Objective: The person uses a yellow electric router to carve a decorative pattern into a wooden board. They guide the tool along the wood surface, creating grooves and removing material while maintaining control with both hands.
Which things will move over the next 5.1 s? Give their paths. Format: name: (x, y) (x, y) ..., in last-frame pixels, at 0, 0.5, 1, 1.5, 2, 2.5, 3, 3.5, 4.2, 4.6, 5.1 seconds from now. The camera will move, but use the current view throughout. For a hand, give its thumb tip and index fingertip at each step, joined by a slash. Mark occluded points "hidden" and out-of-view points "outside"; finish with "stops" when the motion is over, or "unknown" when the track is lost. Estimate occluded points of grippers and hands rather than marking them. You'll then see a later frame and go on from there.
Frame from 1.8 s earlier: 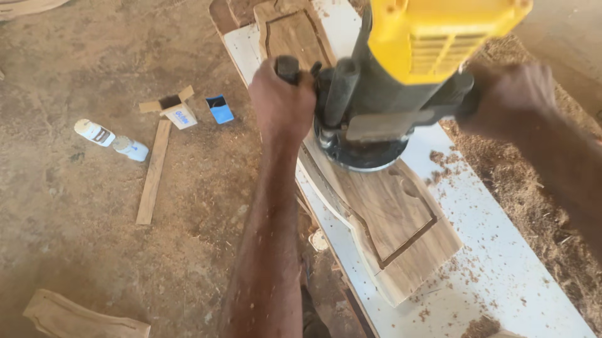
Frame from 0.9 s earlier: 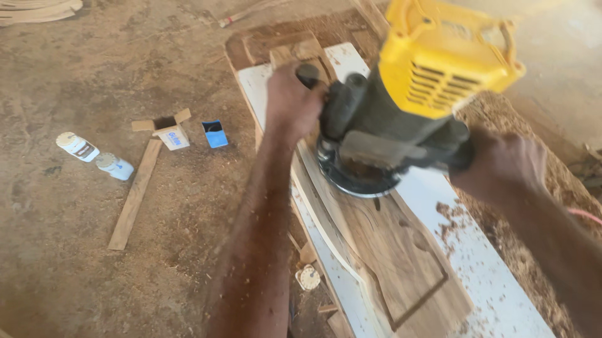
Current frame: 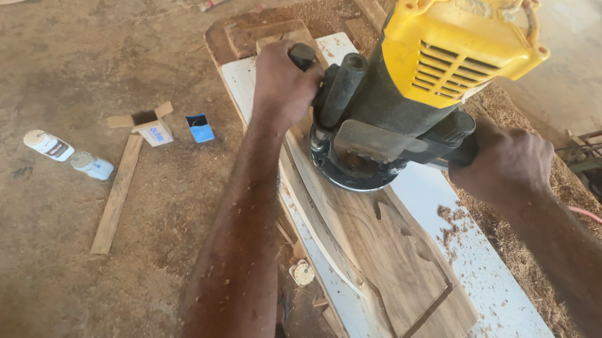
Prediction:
yellow and black electric router: (406, 96) (399, 98) (386, 92) (375, 83) (360, 78) (368, 87) (368, 90) (376, 92) (389, 95) (396, 99) (395, 82)
left hand: (314, 69)/(306, 76) (304, 70)/(299, 75) (284, 67)/(278, 76) (262, 63)/(258, 75) (258, 64)/(254, 75) (270, 75)/(266, 86) (267, 65)/(261, 78) (280, 58)/(271, 69) (299, 52)/(292, 55) (304, 54)/(297, 58) (293, 39)/(285, 40)
right hand: (463, 148)/(477, 150) (462, 137)/(469, 142) (452, 118)/(453, 106) (445, 103)/(454, 92) (430, 79)/(430, 59) (439, 81)/(441, 86) (437, 100)/(432, 79) (452, 112)/(458, 116) (464, 137)/(472, 145) (459, 146)/(468, 151) (449, 127)/(463, 128)

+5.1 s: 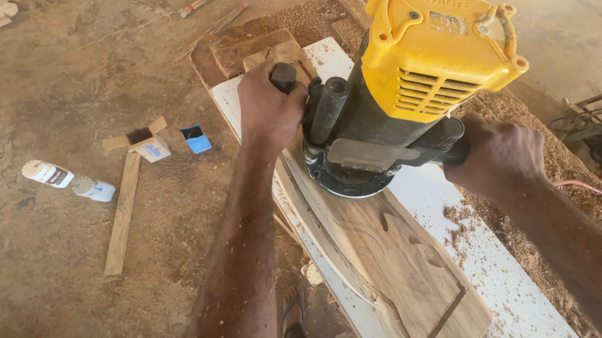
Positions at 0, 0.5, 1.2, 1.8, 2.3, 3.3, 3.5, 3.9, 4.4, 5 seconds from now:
yellow and black electric router: (397, 111) (392, 113) (388, 105) (388, 97) (384, 93) (384, 89) (384, 85) (377, 86) (372, 90) (367, 56)
left hand: (296, 86)/(288, 86) (291, 102)/(290, 105) (287, 97)/(281, 98) (290, 87)/(286, 84) (287, 82)/(285, 89) (295, 79)/(292, 86) (296, 78)/(293, 85) (295, 83)/(289, 80) (291, 86)/(286, 85) (289, 62)/(288, 70)
right hand: (452, 142)/(465, 142) (448, 135)/(450, 118) (447, 137)/(449, 118) (450, 133)/(453, 117) (446, 135)/(459, 129) (444, 124)/(451, 118) (444, 123)/(451, 114) (438, 117)/(437, 101) (437, 112)/(440, 110) (438, 98)/(442, 93)

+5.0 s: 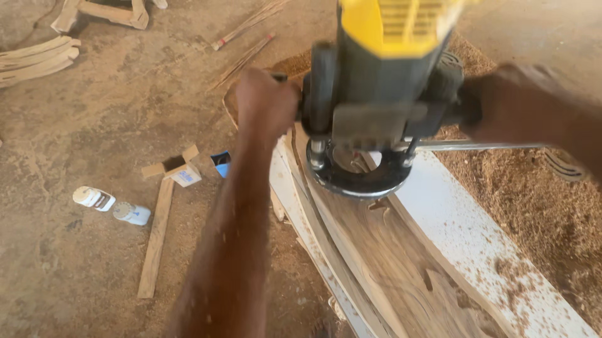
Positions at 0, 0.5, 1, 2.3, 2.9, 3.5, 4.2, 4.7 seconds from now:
yellow and black electric router: (381, 80) (359, 30) (379, 108) (379, 133) (382, 141) (375, 147) (377, 139) (376, 134)
left hand: (290, 89)/(289, 98) (284, 47)/(290, 61) (294, 104)/(281, 102) (277, 134)/(276, 147) (276, 145)/(271, 158) (272, 148)/(270, 162) (278, 150)/(277, 167) (282, 148)/(283, 163)
right hand: (470, 124)/(475, 119) (449, 71)/(445, 64) (473, 134)/(474, 129) (449, 133)/(448, 122) (463, 137)/(469, 134) (458, 138)/(465, 140) (459, 126)/(455, 123) (452, 123)/(446, 117)

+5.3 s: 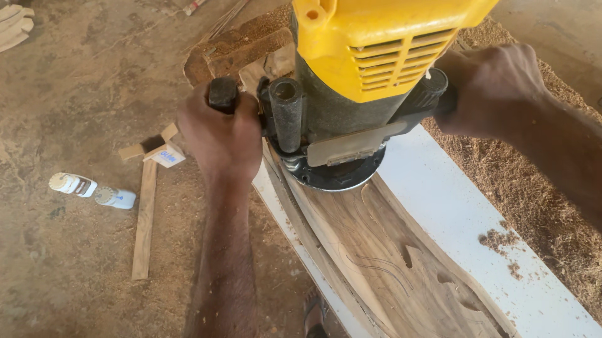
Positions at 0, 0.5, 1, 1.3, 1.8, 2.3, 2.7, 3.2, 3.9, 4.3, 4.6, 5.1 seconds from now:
yellow and black electric router: (357, 92) (364, 92) (366, 99) (367, 103) (379, 114) (386, 129) (397, 135) (404, 145) (405, 119) (410, 120) (408, 127) (405, 134)
left hand: (239, 102)/(238, 118) (242, 92)/(233, 108) (243, 86)/(234, 100) (247, 87)/(238, 97) (255, 84)/(243, 97) (252, 90)/(242, 100) (254, 95)/(242, 109) (257, 102)/(243, 113) (257, 100)/(250, 112) (260, 95)/(252, 106) (263, 93)/(254, 103) (269, 93)/(256, 67)
right hand: (441, 91)/(445, 86) (451, 106)/(452, 94) (458, 113)/(462, 105) (463, 123)/(463, 111) (478, 149)/(488, 148) (487, 179)/(499, 171) (490, 190)/(507, 184) (501, 192)/(519, 201) (502, 169)/(518, 142) (498, 180)/(515, 151) (497, 186)/(513, 174) (487, 199)/(511, 185)

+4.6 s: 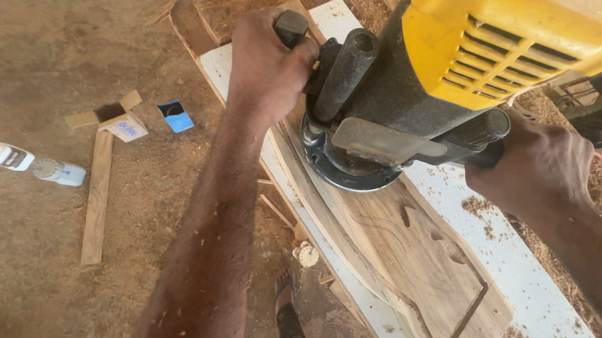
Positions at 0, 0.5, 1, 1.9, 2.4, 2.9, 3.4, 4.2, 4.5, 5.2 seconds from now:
yellow and black electric router: (428, 92) (425, 99) (423, 104) (416, 64) (398, 41) (394, 41) (404, 44) (407, 65) (392, 62) (381, 46)
left hand: (307, 50)/(299, 58) (312, 51)/(302, 24) (314, 48)/(303, 23) (297, 43)/(291, 53) (282, 22)/(275, 34) (283, 22)/(279, 34) (288, 22)/(284, 27) (282, 32)/(279, 34) (278, 33)/(275, 40) (269, 8)/(261, 20)
right hand: (485, 150)/(499, 139) (477, 160)/(496, 148) (472, 181)/(503, 178) (479, 113)/(487, 94) (458, 91)/(461, 76) (461, 90)/(466, 80) (474, 106)/(480, 93) (465, 110)/(478, 104) (464, 112)/(472, 108) (451, 102)/(462, 95)

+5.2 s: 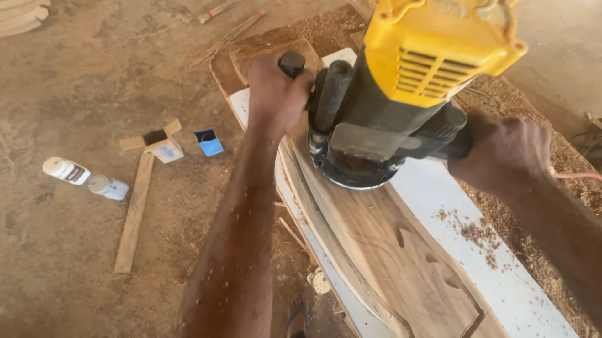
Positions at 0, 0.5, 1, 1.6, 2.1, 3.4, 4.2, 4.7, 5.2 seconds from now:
yellow and black electric router: (393, 99) (388, 80) (383, 88) (364, 89) (356, 99) (368, 117) (366, 122) (339, 126) (337, 127)
left hand: (305, 74)/(298, 82) (304, 61)/(300, 67) (294, 66)/(288, 74) (290, 69)/(285, 64) (275, 86)/(268, 80) (268, 108)/(264, 110) (265, 110)/(260, 112) (264, 101)/(254, 121) (273, 111)/(254, 137)
right hand: (459, 144)/(469, 138) (451, 128)/(460, 125) (449, 129)/(457, 128) (436, 133)/(442, 126) (430, 127)/(433, 119) (436, 124)/(439, 115) (440, 127)/(432, 105) (431, 131)/(432, 121) (424, 129)/(429, 116)

